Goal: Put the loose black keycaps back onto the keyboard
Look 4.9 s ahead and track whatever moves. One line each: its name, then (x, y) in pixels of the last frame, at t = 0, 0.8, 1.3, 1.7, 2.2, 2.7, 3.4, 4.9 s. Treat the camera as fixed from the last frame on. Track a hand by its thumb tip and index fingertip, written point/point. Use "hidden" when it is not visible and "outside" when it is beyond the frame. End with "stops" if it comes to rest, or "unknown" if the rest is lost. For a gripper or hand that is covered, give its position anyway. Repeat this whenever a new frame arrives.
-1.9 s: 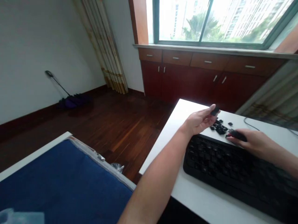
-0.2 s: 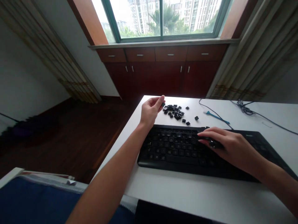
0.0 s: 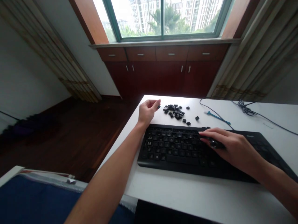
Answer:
black-handled screwdriver: (216, 144) (215, 160) (214, 160) (254, 125) (213, 132) (236, 120) (211, 128) (225, 128)
black keycap: (159, 106) (159, 109) (159, 109) (159, 108) (167, 106) (180, 112) (193, 120) (204, 123)
black keycap: (200, 136) (197, 149) (197, 149) hidden hidden hidden hidden hidden
left hand: (161, 99)/(159, 102) (161, 102)/(159, 104) (161, 102)/(159, 104) (161, 102)/(160, 104) (169, 98)/(169, 101) (181, 105)/(182, 108) (193, 113)/(192, 114) (197, 121)/(196, 116)
right hand: (209, 144)/(200, 135) (215, 154)/(198, 152) (208, 156)/(198, 153) (214, 117)/(235, 145) (195, 125)/(209, 147) (207, 113)/(217, 131) (195, 127)/(195, 119) (208, 128)/(203, 122)

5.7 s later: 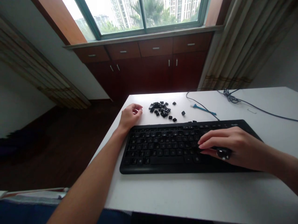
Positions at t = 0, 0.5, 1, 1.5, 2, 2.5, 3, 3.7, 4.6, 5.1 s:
black-handled screwdriver: (223, 153) (226, 159) (225, 160) (224, 155) (238, 141) (213, 134) (239, 135) (164, 102) (210, 132) (217, 137)
black keycap: hidden hidden hidden hidden hidden hidden hidden hidden (192, 126) (197, 133)
left hand: (142, 110)/(142, 108) (143, 111)/(143, 109) (143, 111)/(143, 110) (143, 111)/(143, 110) (143, 111)/(143, 110) (143, 111)/(144, 110) (143, 110)/(144, 109) (152, 112)/(153, 107) (193, 133)/(192, 127) (194, 140)/(195, 132)
right hand: (208, 153)/(201, 152) (209, 158)/(202, 158) (210, 159)/(207, 161) (209, 157)/(202, 156) (210, 143)/(222, 151) (196, 126)/(218, 152) (202, 129)/(222, 153) (159, 104)/(159, 102) (197, 130)/(195, 127) (200, 138)/(202, 131)

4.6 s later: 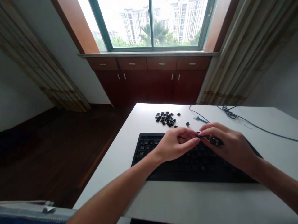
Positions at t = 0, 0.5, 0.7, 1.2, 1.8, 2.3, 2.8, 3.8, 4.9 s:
black-handled screwdriver: (215, 141) (221, 146) (226, 147) (227, 144) (260, 132) (230, 144) (219, 151) (257, 159) (244, 152)
black keycap: (199, 135) (204, 142) (202, 140) (203, 137) hidden hidden hidden hidden hidden
black keycap: hidden hidden hidden (184, 145) (183, 143) (184, 144) (187, 148) (190, 150) (191, 149)
black keycap: hidden hidden hidden hidden hidden hidden (201, 142) (230, 148) (221, 148)
left hand: (201, 141)/(199, 136) (201, 148)/(202, 141) (202, 147)/(203, 137) (203, 148)/(202, 136) (203, 148)/(198, 137) (203, 148)/(199, 137) (201, 150)/(200, 141) (199, 149)/(203, 145) (199, 149)/(202, 147)
right hand: (204, 139)/(202, 136) (206, 147)/(207, 140) (208, 146)/(205, 139) (207, 144)/(204, 134) (233, 124)/(228, 117) (214, 139)/(209, 130) (204, 148)/(201, 139) (244, 160)/(227, 146) (230, 158)/(221, 149)

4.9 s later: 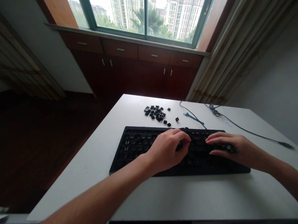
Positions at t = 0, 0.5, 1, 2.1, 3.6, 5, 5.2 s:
black-handled screwdriver: (227, 148) (228, 146) (232, 144) (230, 131) (222, 128) (215, 134) (215, 137)
left hand: (188, 145)/(191, 143) (188, 145)/(191, 144) (188, 145)/(191, 143) (188, 145)/(192, 144) (147, 109)/(141, 104) (148, 116)/(148, 114) (150, 116)/(149, 115)
right hand: (214, 154)/(207, 145) (215, 152)/(208, 143) (216, 151)/(208, 142) (216, 121)/(231, 139) (219, 115)/(222, 127) (220, 117)/(224, 130) (221, 117)/(224, 129)

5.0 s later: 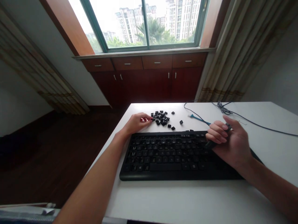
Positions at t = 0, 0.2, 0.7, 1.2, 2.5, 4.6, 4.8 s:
black-handled screwdriver: (219, 136) (219, 138) (218, 139) (218, 135) (214, 149) (208, 162) (190, 154)
black keycap: (153, 119) (155, 120) (164, 118) (200, 141) (196, 139) hidden hidden
left hand: (153, 121)/(152, 120) (154, 121)/(154, 120) (164, 120)/(165, 118) (199, 144)/(202, 140) (198, 147)/(197, 136) (128, 156)/(134, 151) (125, 151)/(128, 144)
right hand: (223, 117)/(228, 130) (223, 117)/(230, 129) (221, 117)/(229, 126) (220, 114)/(223, 126) (201, 145)/(197, 138) (196, 153)/(192, 155) unknown

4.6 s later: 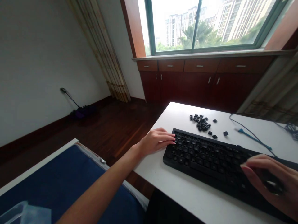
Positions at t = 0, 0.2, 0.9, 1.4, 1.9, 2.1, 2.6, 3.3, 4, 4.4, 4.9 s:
black-handled screwdriver: (273, 185) (249, 166) (188, 119) (194, 114) (224, 113) (234, 107) (220, 115) (211, 116) (187, 141) (185, 152) (185, 161)
wide black keycap: (191, 118) (191, 118) (191, 118) (191, 118) (191, 118) (191, 116) (197, 111) (202, 112) (177, 138) (173, 146) (169, 149)
left hand: (172, 144)/(177, 141) (170, 139)/(173, 134) (161, 134)/(169, 130) (163, 133)/(168, 129) (188, 120)/(191, 113) (193, 121)/(195, 114) (193, 108)/(196, 111) (197, 110)/(200, 112) (188, 117)/(186, 116) stops

